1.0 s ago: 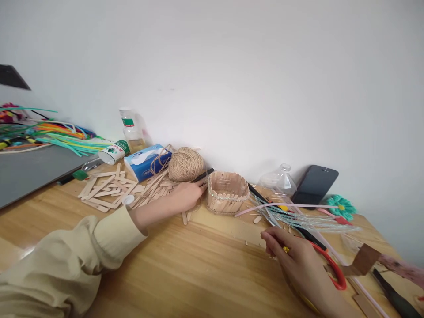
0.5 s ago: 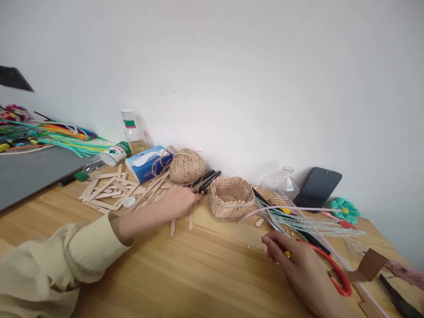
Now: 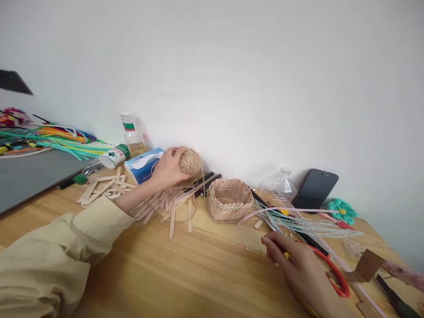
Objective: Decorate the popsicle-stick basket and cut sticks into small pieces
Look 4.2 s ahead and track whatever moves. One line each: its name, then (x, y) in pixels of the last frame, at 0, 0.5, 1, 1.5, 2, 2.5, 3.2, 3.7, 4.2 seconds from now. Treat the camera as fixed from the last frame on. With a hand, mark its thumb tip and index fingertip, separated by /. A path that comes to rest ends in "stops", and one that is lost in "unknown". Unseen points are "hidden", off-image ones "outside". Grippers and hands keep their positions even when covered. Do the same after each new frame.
ball of jute twine: (185, 164) (177, 108) (174, 113) (169, 108) (168, 107) (169, 108) (168, 107) (174, 114) (196, 161)
left hand: (192, 171)/(188, 147) (185, 134)/(172, 88) (184, 128)/(166, 98) (179, 123)/(160, 93) (178, 122)/(158, 94) (178, 123)/(158, 95) (182, 126)/(160, 92) (185, 134)/(167, 100) (191, 172)/(197, 159)
right hand: (265, 239)/(267, 255) (267, 238)/(269, 253) (214, 169)/(214, 172) (197, 173)/(197, 170) (195, 172)/(196, 169) (192, 179)/(191, 182) (172, 189)/(171, 189) (200, 193)/(193, 204) outside

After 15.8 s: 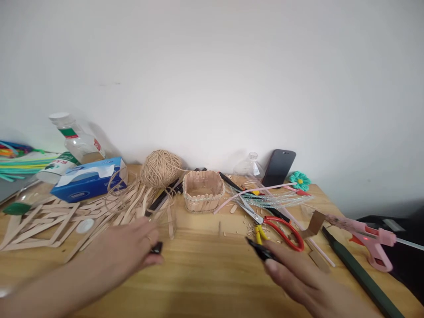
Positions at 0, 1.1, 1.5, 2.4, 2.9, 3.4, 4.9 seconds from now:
popsicle-stick basket: (203, 191) (204, 193) (212, 196) (205, 197) (205, 197) (205, 197) (216, 192)
black dual-tip marker: (268, 257) (297, 266) (299, 231) (257, 258) (250, 266) (235, 283) (354, 290)
black marker cap: (156, 248) (185, 234) (185, 234) (194, 246) (203, 257) outside hidden
black marker cap: hidden hidden hidden hidden hidden (236, 239) (182, 228)
left hand: (168, 257)/(156, 250) (190, 201)/(193, 200) (199, 206)/(201, 204) (195, 248)/(198, 242) (207, 261)/(206, 260) (209, 282)/(213, 260) (203, 199)/(204, 193)
right hand: (261, 271)/(251, 263) (268, 254)/(255, 222) (266, 218)/(258, 216) (238, 247)/(236, 251) (231, 252)/(226, 262) (215, 275)/(221, 286) (297, 263)/(275, 226)

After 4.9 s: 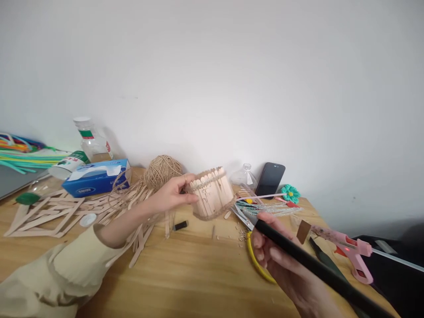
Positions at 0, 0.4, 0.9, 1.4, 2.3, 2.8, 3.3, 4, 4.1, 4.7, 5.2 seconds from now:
popsicle-stick basket: (212, 193) (219, 260) (217, 262) stops
black dual-tip marker: (311, 264) (279, 232) (278, 248) (278, 254) (280, 253) (280, 254) (281, 255) (281, 254) (280, 255) stops
left hand: (200, 198)/(202, 193) (205, 255)/(206, 241) (202, 259)/(204, 246) (201, 260)/(204, 248) (202, 260)/(207, 247) (203, 260)/(209, 246) (203, 261)/(212, 244) (204, 261)/(211, 246) (204, 261)/(209, 247) (204, 262)/(217, 238) (204, 262)/(220, 234)
right hand: (272, 245)/(259, 220) (231, 222)/(243, 226) (223, 231)/(237, 243) (221, 234)/(235, 245) (223, 232)/(237, 244) (223, 235)/(236, 247) (223, 236)/(236, 248) (223, 235)/(237, 247) (223, 236)/(237, 248) stops

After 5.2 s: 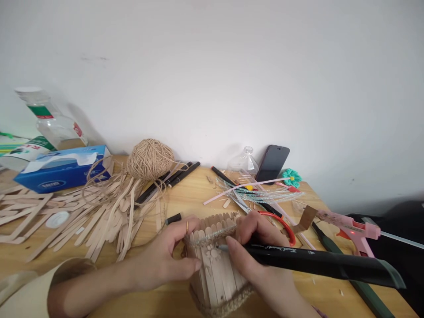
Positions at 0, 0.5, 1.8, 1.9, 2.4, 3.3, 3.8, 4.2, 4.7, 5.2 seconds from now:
popsicle-stick basket: (217, 265) (217, 265) (216, 249) stops
black dual-tip marker: (311, 261) (312, 263) (296, 255) (297, 253) (300, 253) (300, 255) (301, 257) (304, 257) (305, 261) (306, 262)
left hand: (204, 266)/(221, 230) (202, 265)/(213, 243) (206, 258)/(215, 223) (207, 259)/(216, 223) (208, 259)/(215, 225) (208, 258)/(215, 228) stops
right hand: (229, 234)/(248, 251) (228, 235)/(247, 250) (226, 233)/(241, 246) (227, 231)/(243, 244) (228, 230)/(243, 242) (228, 233)/(245, 244) (228, 234)/(244, 246) (229, 233)/(246, 245) (229, 237)/(244, 248) (231, 240)/(247, 251)

